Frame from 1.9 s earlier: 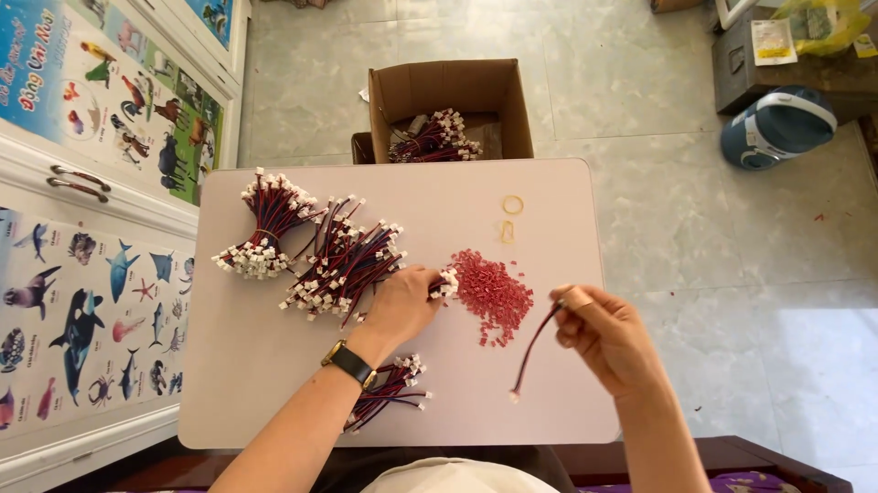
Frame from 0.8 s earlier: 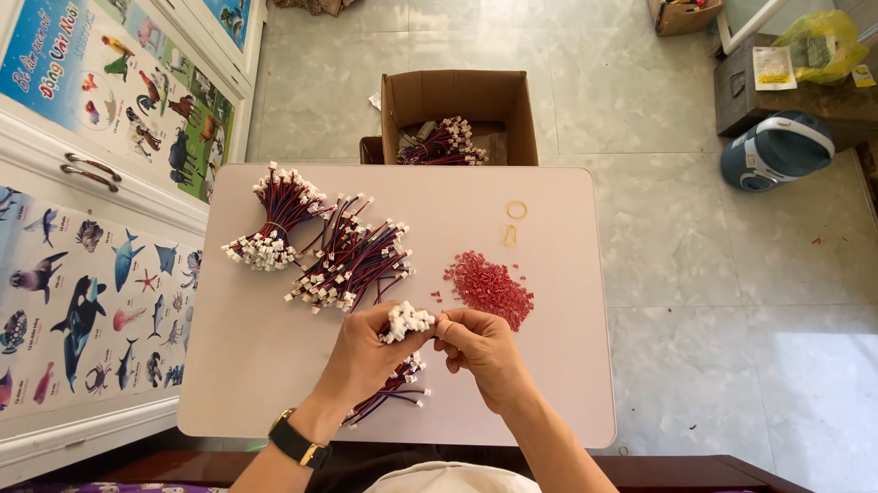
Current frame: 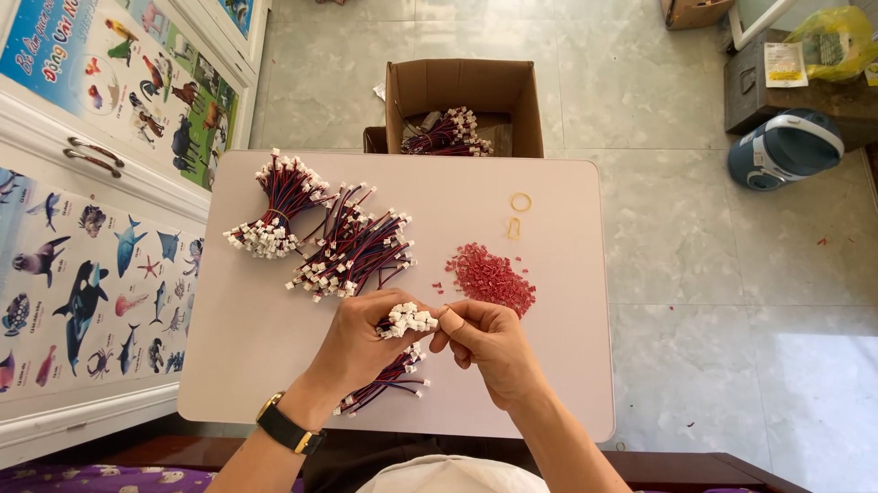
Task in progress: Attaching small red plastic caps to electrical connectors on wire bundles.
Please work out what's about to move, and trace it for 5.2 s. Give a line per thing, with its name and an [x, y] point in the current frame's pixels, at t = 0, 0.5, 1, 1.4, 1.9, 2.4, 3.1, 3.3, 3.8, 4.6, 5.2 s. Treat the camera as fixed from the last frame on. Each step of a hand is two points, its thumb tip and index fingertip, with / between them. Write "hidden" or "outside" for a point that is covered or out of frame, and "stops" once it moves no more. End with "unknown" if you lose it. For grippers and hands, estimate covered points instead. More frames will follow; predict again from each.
bundle of red and blue wires with white connectors: [402, 325] [390, 311] [370, 310] [424, 276] [429, 286] [351, 257] [389, 284] [382, 292] [380, 290] [384, 287] [375, 277]
single red and blue wire with white connectors: hidden hidden hidden [396, 247] [428, 245] [404, 288] [397, 323] [392, 324] [408, 305] [414, 291] hidden
left hand: [426, 334]/[432, 320] [419, 325]/[421, 308] [396, 326]/[386, 327] [430, 291]/[425, 282] [436, 304]/[429, 292] [390, 269]/[381, 266] [409, 294]/[401, 295] [409, 297]/[388, 319] [411, 300]/[381, 322] [401, 293]/[395, 308] [393, 293]/[389, 306]
right hand: [444, 315]/[432, 322] [434, 304]/[424, 316] [421, 281]/[417, 290] [416, 227]/[425, 226] [458, 224]/[456, 224] [436, 289]/[428, 279] [407, 303]/[406, 304] [401, 301]/[404, 305] [414, 297]/[424, 267] [415, 287]/[409, 290] [444, 242]/[438, 240]

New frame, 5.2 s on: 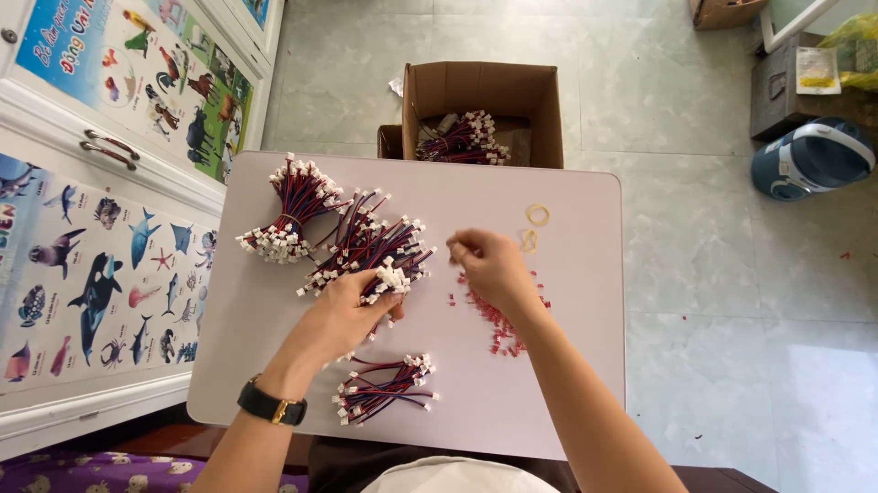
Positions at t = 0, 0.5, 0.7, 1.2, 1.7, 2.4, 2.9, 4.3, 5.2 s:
bundle of red and blue wires with white connectors: [381, 285] [449, 277] [452, 281] [412, 261] [430, 294] [403, 292] [413, 299] [452, 299] [375, 289]
single red and blue wire with white connectors: hidden [410, 253] [418, 224] [470, 266] [446, 315] [436, 295] [439, 302] hidden hidden
single red and blue wire with white connectors: hidden hidden hidden hidden hidden hidden hidden [408, 251] [423, 285]
left hand: [400, 302]/[395, 315] [456, 289]/[443, 289] [453, 292]/[442, 293] [434, 278]/[430, 280] [463, 299]/[445, 310] [449, 302]/[430, 315] [435, 307]/[429, 316] [449, 311]/[440, 304] [409, 305]/[386, 323]
right hand: [453, 248]/[447, 245] [435, 233]/[434, 227] [449, 207]/[447, 198] [514, 268]/[511, 267] [452, 299]/[443, 303] [445, 298]/[434, 291] [449, 296]/[445, 298] [418, 242]/[423, 235] [423, 291]/[426, 276]

